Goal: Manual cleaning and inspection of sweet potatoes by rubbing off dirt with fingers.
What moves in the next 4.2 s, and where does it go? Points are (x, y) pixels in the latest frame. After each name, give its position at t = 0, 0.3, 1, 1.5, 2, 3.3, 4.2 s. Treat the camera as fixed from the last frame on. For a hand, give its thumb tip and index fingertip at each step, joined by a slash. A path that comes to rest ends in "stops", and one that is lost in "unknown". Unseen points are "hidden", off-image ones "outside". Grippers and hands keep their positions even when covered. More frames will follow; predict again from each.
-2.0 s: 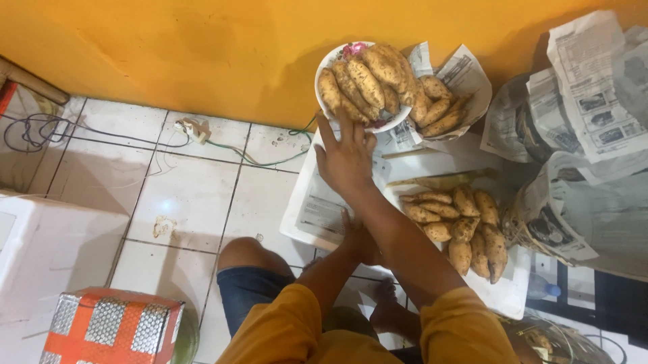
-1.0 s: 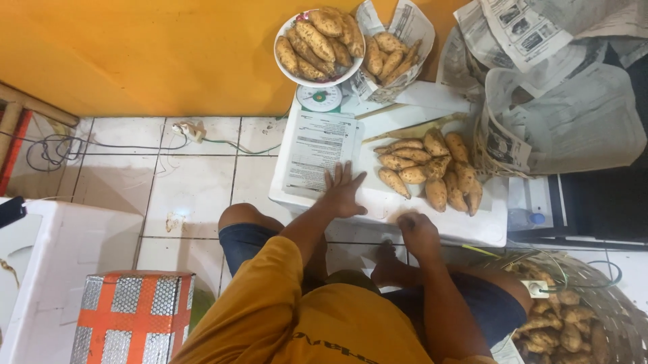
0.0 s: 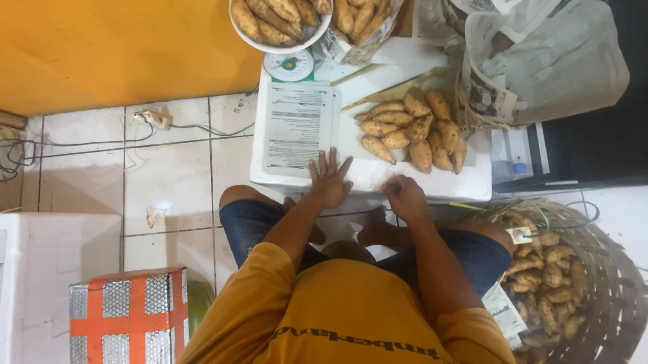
small tan sweet potato: (416, 102) (416, 102) (415, 102) (413, 96) (392, 160) (370, 185) (365, 197)
left hand: (352, 182)/(351, 159) (352, 183)/(350, 158) (353, 195)/(350, 159) (354, 197)/(350, 159) (352, 186)/(350, 164) (360, 174)/(353, 178) (361, 174)/(377, 186)
right hand: (385, 187)/(389, 183) (385, 187)/(390, 182) (406, 113)/(419, 93) (413, 107)/(422, 83) (394, 179)/(406, 157) (389, 164)/(368, 173) (377, 182)/(371, 174)

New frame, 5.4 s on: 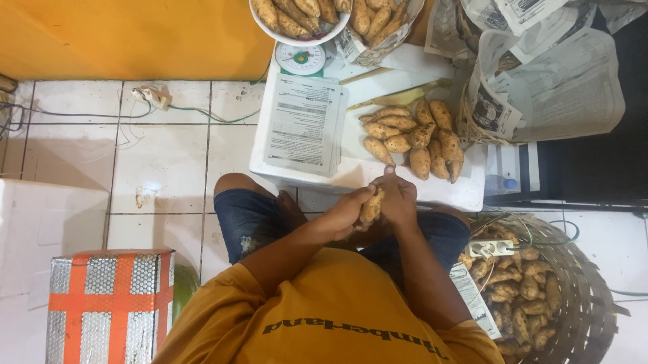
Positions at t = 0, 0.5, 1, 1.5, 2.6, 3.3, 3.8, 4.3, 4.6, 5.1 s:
small tan sweet potato: (372, 205) (356, 191) (367, 178) (385, 193) (380, 188) (380, 186) (380, 182) (381, 185) (380, 192) (377, 190)
left hand: (374, 184)/(378, 200) (358, 159)/(363, 179) (359, 163)/(362, 170) (375, 186)/(379, 187) (382, 181)/(378, 169) (377, 179)/(376, 174) (367, 178)/(366, 179) (373, 173)/(380, 188) (380, 185)/(385, 183) (369, 180)/(376, 192)
right hand: (390, 168)/(374, 186) (362, 198)/(353, 172) (372, 195)/(378, 178) (412, 175)/(399, 181) (399, 176)/(389, 175) (389, 180)/(384, 175) (395, 182)/(385, 170) (386, 189)/(390, 167) (398, 184)/(389, 173) (371, 193)/(383, 166)

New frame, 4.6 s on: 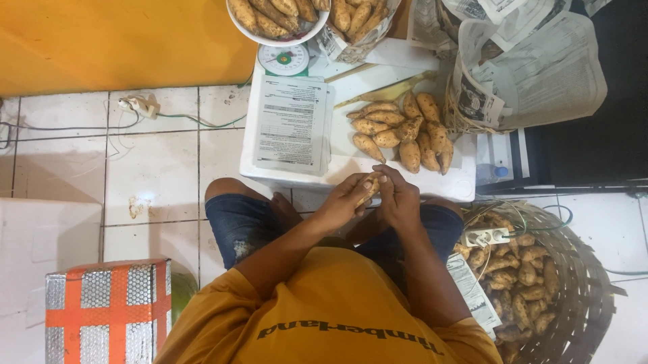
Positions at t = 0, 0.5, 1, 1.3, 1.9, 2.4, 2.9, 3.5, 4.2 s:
left hand: (369, 181)/(374, 179) (358, 177)/(366, 188) (371, 185)/(376, 203) (363, 173)/(369, 195) (363, 171)/(360, 178) (351, 171)/(364, 172) (366, 182)/(371, 190) (359, 176)/(378, 184) (362, 181)/(369, 199)
right hand: (387, 179)/(377, 168) (360, 190)/(371, 161) (386, 169)/(370, 175) (368, 184)/(367, 161) (374, 184)/(373, 160) (384, 178)/(378, 159) (378, 178)/(365, 180) (372, 188)/(382, 167) (369, 186)/(371, 161)

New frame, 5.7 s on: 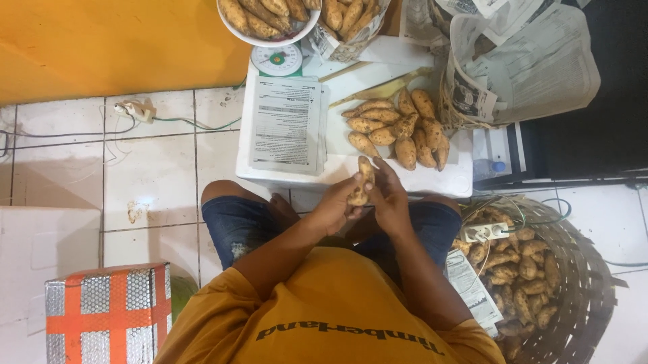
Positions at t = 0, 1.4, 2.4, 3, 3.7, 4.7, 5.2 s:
small tan sweet potato: (362, 183) (356, 186) (355, 179) (357, 198) (356, 189) (371, 185) (375, 198)
left hand: (361, 171)/(367, 187) (352, 167)/(366, 187) (346, 162)/(364, 178) (354, 172)/(364, 188) (355, 165)/(369, 183) (378, 192)/(378, 186) (374, 188)/(380, 196)
right hand: (366, 184)/(377, 157) (364, 180)/(372, 154) (369, 178)/(369, 169) (366, 168)/(362, 170) (374, 183)/(384, 158) (376, 163)/(369, 169) (387, 162)/(384, 177)

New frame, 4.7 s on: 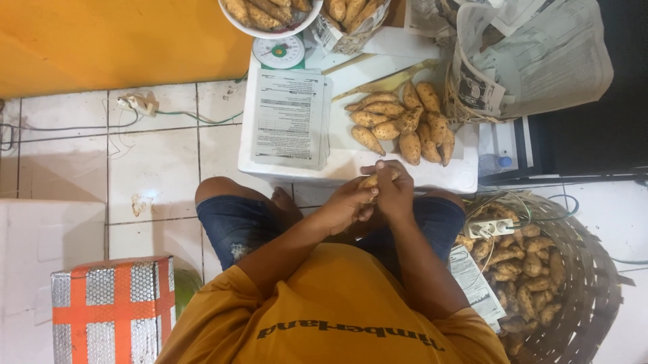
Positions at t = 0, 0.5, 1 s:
small tan sweet potato: (374, 182) (378, 195) (379, 181)
left hand: (381, 189)/(381, 183) (377, 185)/(383, 193) (366, 178)/(373, 184)
right hand: (379, 159)/(371, 166) (390, 159)/(387, 174) (407, 162)/(393, 164)

